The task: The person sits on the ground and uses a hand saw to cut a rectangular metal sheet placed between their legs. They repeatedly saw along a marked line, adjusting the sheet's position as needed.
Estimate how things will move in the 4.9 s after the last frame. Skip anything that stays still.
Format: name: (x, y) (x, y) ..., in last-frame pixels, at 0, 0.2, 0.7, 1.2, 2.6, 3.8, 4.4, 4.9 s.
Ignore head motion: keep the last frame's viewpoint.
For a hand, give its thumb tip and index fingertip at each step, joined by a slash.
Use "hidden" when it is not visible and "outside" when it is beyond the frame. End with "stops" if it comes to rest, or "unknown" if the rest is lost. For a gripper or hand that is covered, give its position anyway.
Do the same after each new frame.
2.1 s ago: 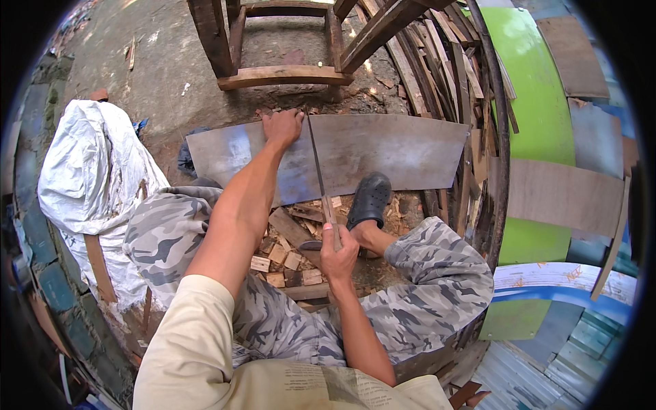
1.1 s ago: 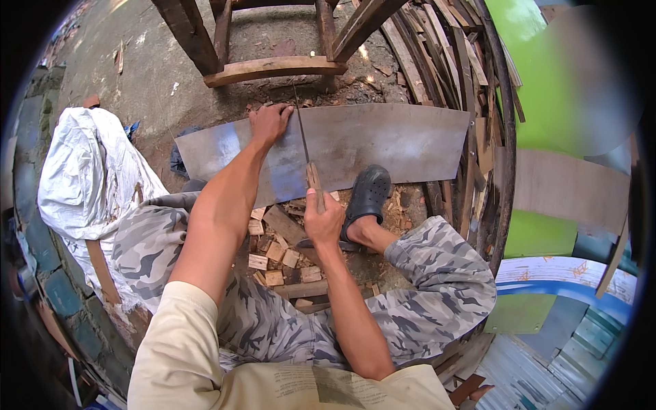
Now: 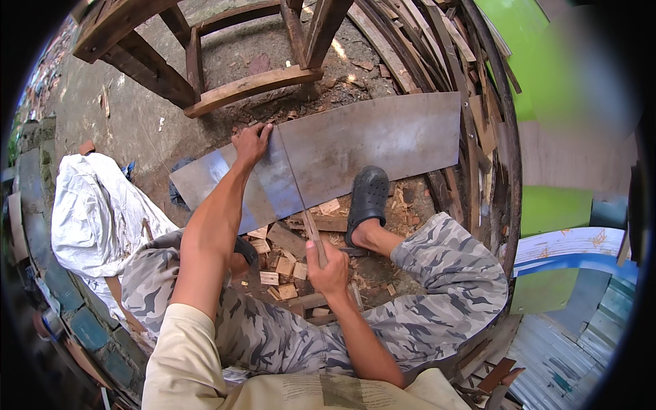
hand saw with wooden handle: (303, 205) (299, 171) (305, 195) (306, 208) (307, 212) (307, 198) (309, 209) (310, 207)
right hand: (309, 240)/(312, 247) (307, 214)/(310, 222) (313, 235)/(316, 239) (317, 251)/(318, 254) (318, 246)/(321, 254) (314, 227)/(316, 231) (323, 247)/(328, 257) (324, 252)/(328, 260)

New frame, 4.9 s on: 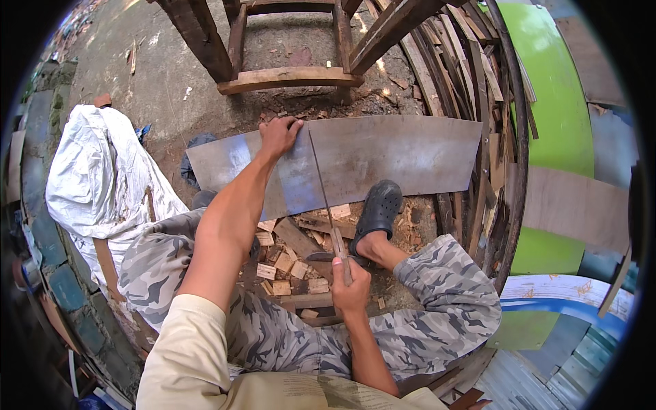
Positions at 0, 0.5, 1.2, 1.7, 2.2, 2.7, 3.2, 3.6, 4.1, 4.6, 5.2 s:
hand saw with wooden handle: (328, 208) (321, 179) (325, 191) (322, 181) (326, 204) (328, 211) (323, 184) (322, 184) (326, 213) (359, 226) (340, 222)
right hand: (336, 255)/(336, 263) (325, 214)/(325, 222) (331, 225)/(330, 234) (325, 215)/(326, 224) (335, 245)/(333, 252) (335, 261)/(333, 268) (327, 217)/(327, 228) (323, 224)/(325, 233) (335, 261)/(333, 271) (366, 279)/(367, 288) (351, 276)/(350, 281)

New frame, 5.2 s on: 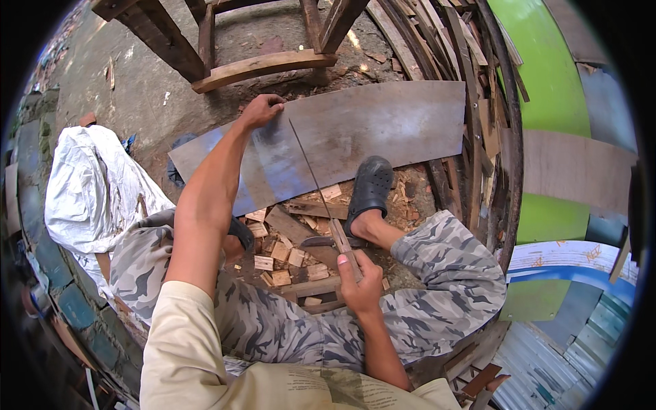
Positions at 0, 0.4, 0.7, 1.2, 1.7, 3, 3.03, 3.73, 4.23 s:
hand saw with wooden handle: (325, 203) (319, 200) (319, 202) (319, 197) (315, 200) (315, 198) (312, 204) (306, 170) (307, 177)
left hand: (284, 107)/(282, 103) (284, 106)/(284, 103) (285, 106)/(284, 102) (277, 104)/(266, 113) (273, 109)/(266, 117) (272, 112)/(265, 117) (272, 112)/(266, 117) (272, 109)/(265, 115) (276, 112)/(268, 114)
right hand: (341, 257)/(342, 263) (334, 255)/(336, 260) (334, 255)/(336, 263) (332, 245)/(334, 251) (327, 247)/(332, 257) (324, 246)/(328, 254) (325, 248)/(329, 257) (313, 194)/(317, 203) (313, 211)/(318, 219)

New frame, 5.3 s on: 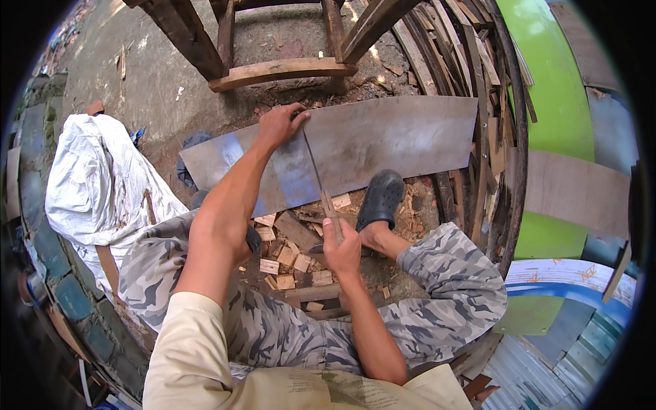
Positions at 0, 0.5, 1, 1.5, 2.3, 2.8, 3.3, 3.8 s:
hand saw with wooden handle: (321, 187) (341, 227) (398, 219) (382, 190) (411, 179) (411, 179) (411, 179) hidden
dark-bladed machete: (317, 249) (317, 249) (317, 249) (317, 249) (349, 248) (346, 253) (349, 186) (328, 190)
left hand: (310, 115)/(301, 107) (307, 113)/(288, 104) (301, 122)/(291, 109) (298, 125)/(290, 109) (295, 128)/(287, 111) (284, 127)/(279, 113) (283, 125)/(275, 112) (283, 132)/(275, 121)
right hand: (326, 220)/(329, 226) (356, 280)/(357, 288) (441, 238)/(445, 236) (430, 180)/(436, 192) (370, 247)/(372, 244) (369, 263)/(376, 256) (348, 220)/(355, 221) (325, 221)/(337, 217)

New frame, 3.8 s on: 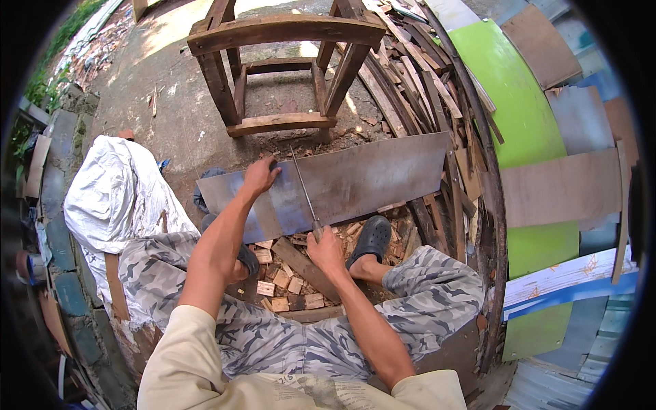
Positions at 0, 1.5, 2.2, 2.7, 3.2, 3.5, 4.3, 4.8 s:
long grey-brown sheet with blue paint patches: (328, 189) (326, 200) (330, 203) (328, 204) (330, 205) (329, 205) (342, 215) (342, 215)
dark-bladed machete: (306, 195) (320, 187) (301, 178) (295, 196) (303, 195) (300, 197) (314, 223) (313, 233)
left hand: (280, 169)/(274, 162) (286, 192)/(282, 188) (288, 200)/(284, 195) (288, 201)/(284, 197) (289, 201)/(284, 198) (289, 202)/(284, 198) (364, 167)/(377, 140) (339, 177)/(345, 148)
right hand: (310, 234)/(321, 235) (322, 232)/(332, 230) (311, 225)/(319, 224) (308, 232)/(318, 232) (303, 231)/(309, 239) (306, 233)/(317, 234) (310, 254)/(317, 255) (307, 256)/(317, 260)

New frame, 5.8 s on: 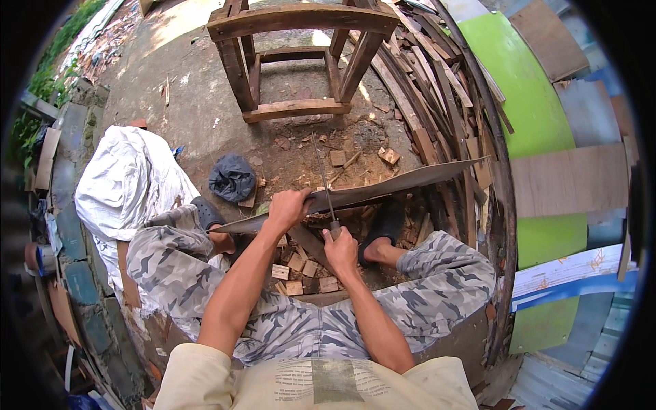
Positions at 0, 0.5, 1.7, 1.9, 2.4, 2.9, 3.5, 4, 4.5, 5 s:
long grey-brown sheet with blue paint patches: (346, 197) (342, 194) (344, 194) (344, 192) (343, 194) (340, 192) (341, 191) (342, 188) (351, 187) (337, 185)
dark-bladed machete: (326, 188) (346, 165) (323, 182) (324, 179) (327, 180) (324, 181) (322, 177) (326, 173) (331, 173) (378, 171)
left hand: (312, 202)/(306, 197) (311, 198)/(304, 192) (312, 197)/(301, 195) (312, 195)/(304, 192) (314, 197)/(304, 195) (313, 195)/(304, 192) (310, 192)/(301, 189) (312, 190)/(303, 187) (310, 199)/(307, 194) (314, 169)/(300, 167)
right hand: (322, 230)/(333, 237) (330, 219)/(339, 224) (320, 225)/(330, 230) (319, 223)/(327, 231) (321, 223)/(330, 228) (320, 222)/(328, 231) (318, 220)/(328, 226) (312, 216)/(321, 218) (312, 210)/(321, 215) (366, 221)/(372, 228)

